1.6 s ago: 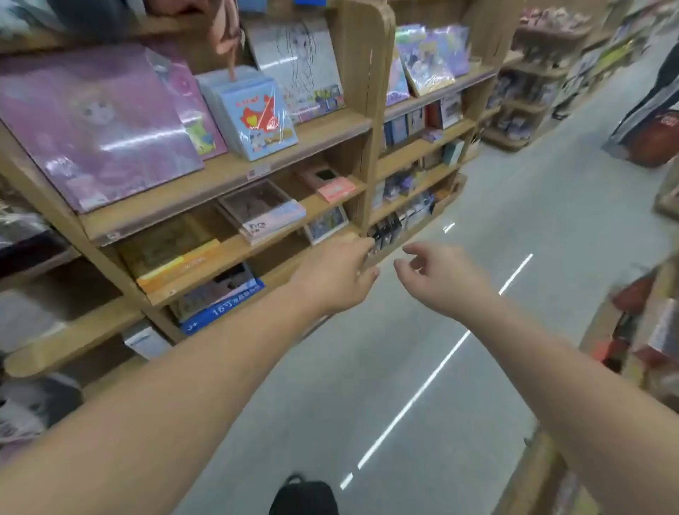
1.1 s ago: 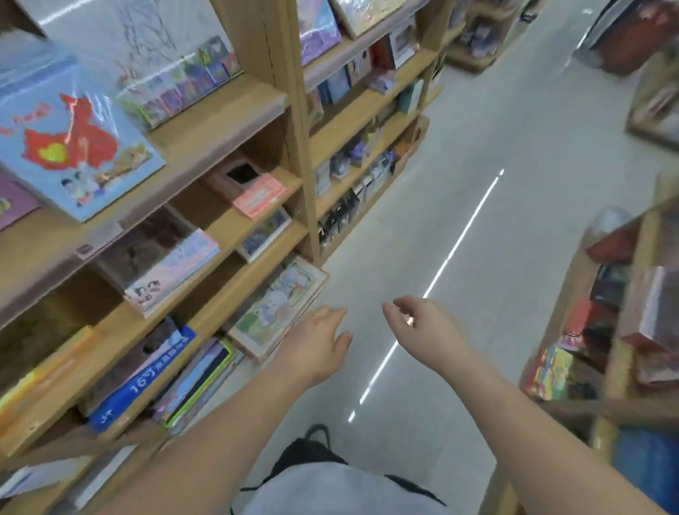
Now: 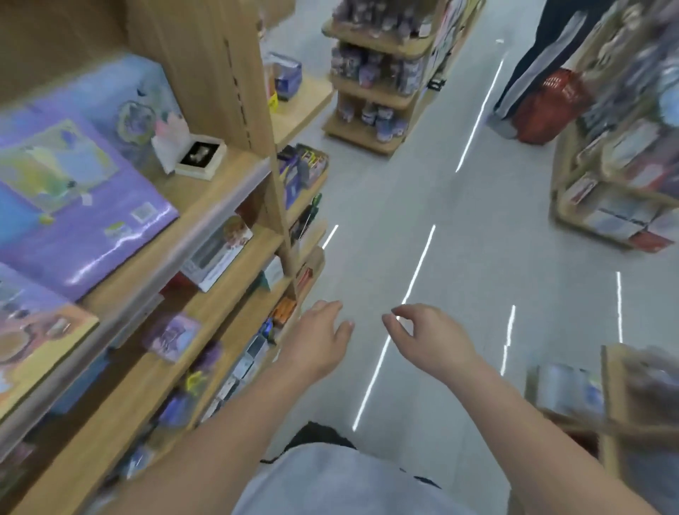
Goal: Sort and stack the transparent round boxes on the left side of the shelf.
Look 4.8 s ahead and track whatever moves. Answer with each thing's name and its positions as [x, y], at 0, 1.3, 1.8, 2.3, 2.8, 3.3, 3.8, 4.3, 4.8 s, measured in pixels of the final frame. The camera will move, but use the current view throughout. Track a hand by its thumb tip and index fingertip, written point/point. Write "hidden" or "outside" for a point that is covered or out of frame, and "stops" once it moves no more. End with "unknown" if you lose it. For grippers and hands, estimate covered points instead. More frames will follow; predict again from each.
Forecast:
left hand: [348, 318]/[336, 301] outside outside outside outside outside outside outside outside
right hand: [388, 313]/[391, 313] outside outside outside outside outside outside outside outside

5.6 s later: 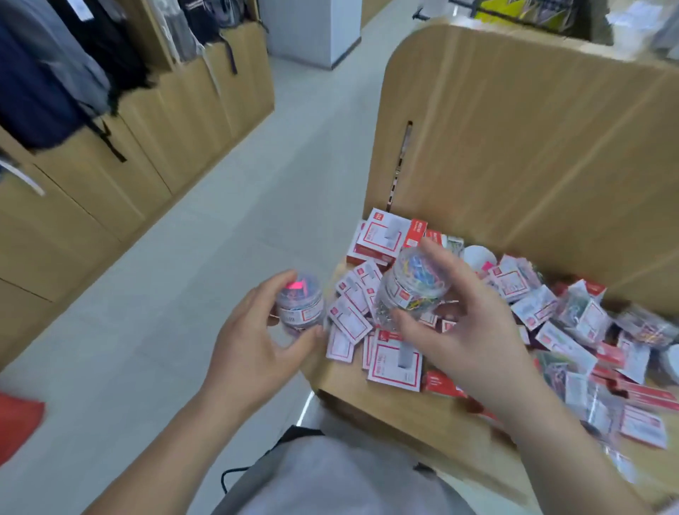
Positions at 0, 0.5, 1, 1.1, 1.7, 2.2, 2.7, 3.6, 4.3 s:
round clear paper clip tubs with pink sticker: [299, 304] [317, 349] [325, 343] stops
round clear tub of coloured paper clips: [417, 278] [384, 283] [373, 265] [357, 257] [450, 289] [491, 401] [442, 405] [461, 408] [460, 414]
round clear tub of silver pins: [390, 311] [358, 311] [348, 292] [335, 287] [429, 318] [467, 428] [434, 431] hidden hidden
round clear tub of metal tacks: outside outside outside outside outside [554, 476] [567, 492] [515, 369] [386, 285]
left hand: [318, 333]/[296, 277] [320, 377]/[322, 326] [307, 321]/[290, 261] [322, 306]/[308, 226] [456, 341]/[461, 259] [505, 466]/[504, 373] [443, 456]/[446, 391] [461, 442]/[460, 386] [370, 331]/[379, 265]
right hand: [396, 316]/[418, 245] [358, 318]/[388, 252] [351, 294]/[377, 231] [340, 289]/[360, 221] [498, 328]/[496, 318] [513, 478]/[557, 456] [531, 507]/[574, 479] [491, 399]/[532, 365] [371, 311]/[394, 258]

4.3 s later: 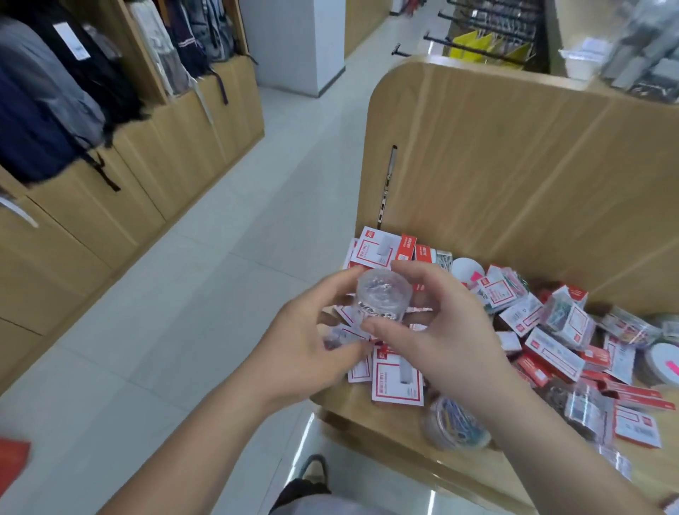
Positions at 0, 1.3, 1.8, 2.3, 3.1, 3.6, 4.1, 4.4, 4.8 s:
round clear tub of metal tacks: [381, 297] [329, 313] stops
pair of large red and white staple boxes: [375, 250] [374, 250] [377, 253] [380, 253] [386, 215] [667, 350] outside outside outside
pair of large red-sided staple boxes: [415, 253] hidden [414, 263] [414, 260] [448, 239] outside outside outside outside
left hand: [368, 343]/[373, 278] [366, 239]/[352, 265] [375, 245]/[372, 246] [393, 258]/[377, 247] [399, 204]/[381, 181] outside outside outside [666, 503]/[674, 477]
right hand: [368, 323]/[387, 271] [380, 251]/[384, 242] [393, 272]/[412, 239] [389, 264]/[409, 235] [455, 236]/[450, 205] outside outside outside outside

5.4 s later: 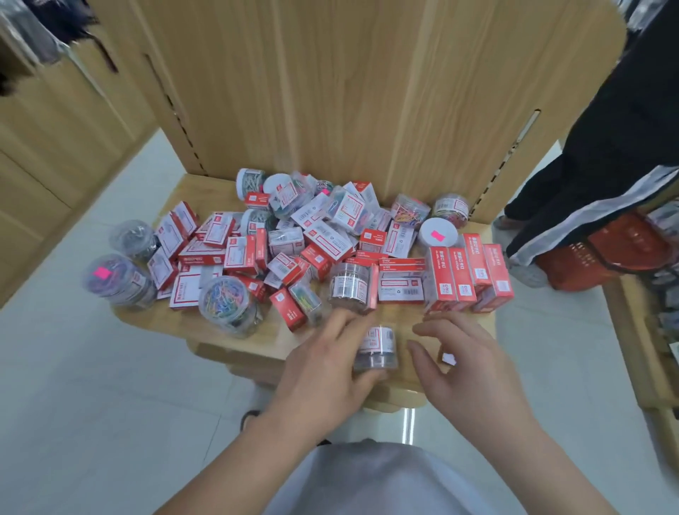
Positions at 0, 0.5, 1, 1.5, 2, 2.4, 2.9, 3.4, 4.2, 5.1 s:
round clear labelled tub of pins: [376, 348] [278, 308] [145, 177] [185, 178] [196, 179] stops
round clear tub of silver clips: [349, 286] [348, 286] [228, 167] [185, 151] [178, 148] stops
bunch of small white and red boxes: [171, 235] [171, 235] [171, 235] [171, 235] [171, 235] [175, 237] [176, 230] [182, 230] [185, 202] [233, 215]
bunch of small red and white boxes: [186, 218] [186, 218] [186, 218] [186, 218] [186, 218] [186, 218] [184, 211] [195, 178] [234, 170] [258, 187]
left hand: [388, 373]/[382, 316] [292, 324]/[261, 293] [140, 169]/[121, 154] [176, 155]/[171, 177] [148, 164]/[149, 164] [158, 227]/[165, 203] [172, 210]/[177, 201] [175, 223]/[165, 214] [179, 200]/[174, 184] [221, 221]/[242, 203]
right hand: [413, 349]/[416, 337] [336, 304]/[341, 271] [210, 163]/[232, 144] [169, 130]/[188, 141] [169, 122]/[187, 150] [152, 199]/[172, 193] [163, 218]/[181, 195] [184, 184]/[183, 158] [222, 172]/[228, 156] [240, 188]/[253, 172]

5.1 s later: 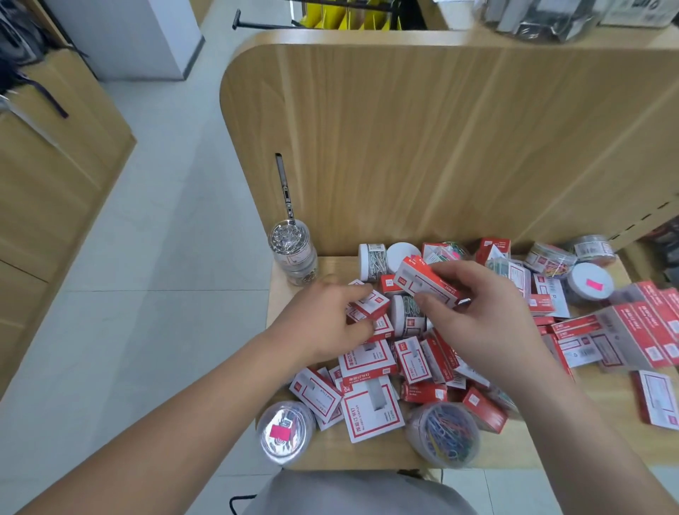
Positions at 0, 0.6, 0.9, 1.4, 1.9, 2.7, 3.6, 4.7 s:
round clear tub of coloured paper clips: [446, 434] [446, 434] [446, 434] [446, 434] [446, 434] [446, 434] [440, 435] [319, 306]
round clear tub of silver pins: [427, 430] [427, 430] [427, 430] [427, 430] [427, 430] hidden hidden [226, 332]
bunch of small white and red boxes: [367, 305] [379, 288] [579, 363] [579, 408] [591, 418] [588, 412] stops
bunch of small red and white boxes: [426, 281] [459, 291] [641, 372] [636, 401] [653, 422] [642, 423] stops
small clear rectangular case of coloured clips: hidden [509, 398] [509, 398] [509, 398] [509, 398] [519, 360] [291, 317] [291, 317]
left hand: [378, 323]/[376, 290] [392, 303]/[384, 262] [656, 412]/[607, 336] [625, 461]/[598, 409] [624, 467]/[613, 438] [495, 475]/[495, 455] [271, 322]/[266, 322] [261, 363]/[203, 331]
right hand: [421, 292]/[424, 267] [462, 315]/[463, 276] [643, 392]/[655, 364] [667, 424]/[645, 396] [652, 427]/[644, 414] [579, 377]/[569, 361] [415, 435]/[428, 411] [312, 343]/[312, 294]

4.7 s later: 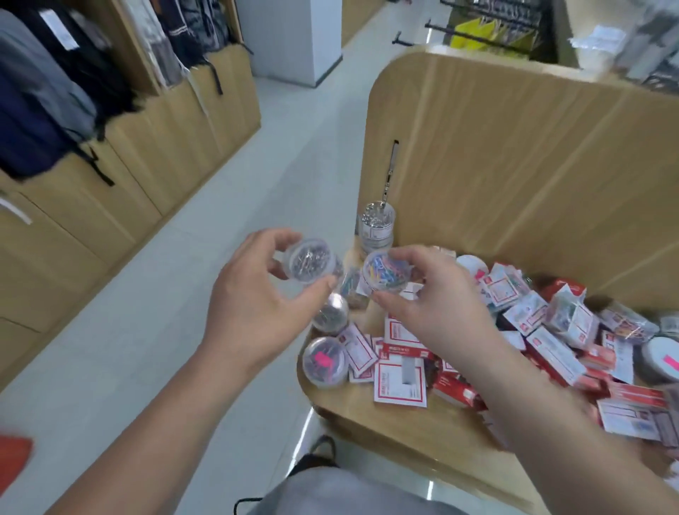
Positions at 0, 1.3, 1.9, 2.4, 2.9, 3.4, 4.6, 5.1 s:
round clear tub of coloured paper clips: [386, 271] [359, 267] [360, 266] stops
round clear tub of silver pins: [311, 261] [363, 243] stops
round clear tub of metal tacks: [330, 313] [342, 303] stops
small white box with red border: [356, 348] [356, 348] [356, 348] [356, 348] [355, 341] [446, 341] [461, 372] [461, 379]
flat white and red staple box: [400, 380] [400, 380] [400, 380] [400, 380] [401, 378] [402, 377] [407, 428] [398, 396]
left hand: [336, 282]/[305, 243] [336, 298]/[330, 276] [344, 268]/[340, 243] [340, 396]/[340, 320] [324, 387]/[318, 314] [414, 434]/[397, 372] [417, 469]/[400, 405] [406, 442]/[397, 384]
right hand: [374, 293]/[387, 256] [365, 279]/[380, 273] [376, 274]/[385, 268] [371, 349]/[381, 336] [353, 366]/[362, 346] [438, 366]/[446, 330] [459, 401]/[461, 363] [460, 412]/[461, 370]

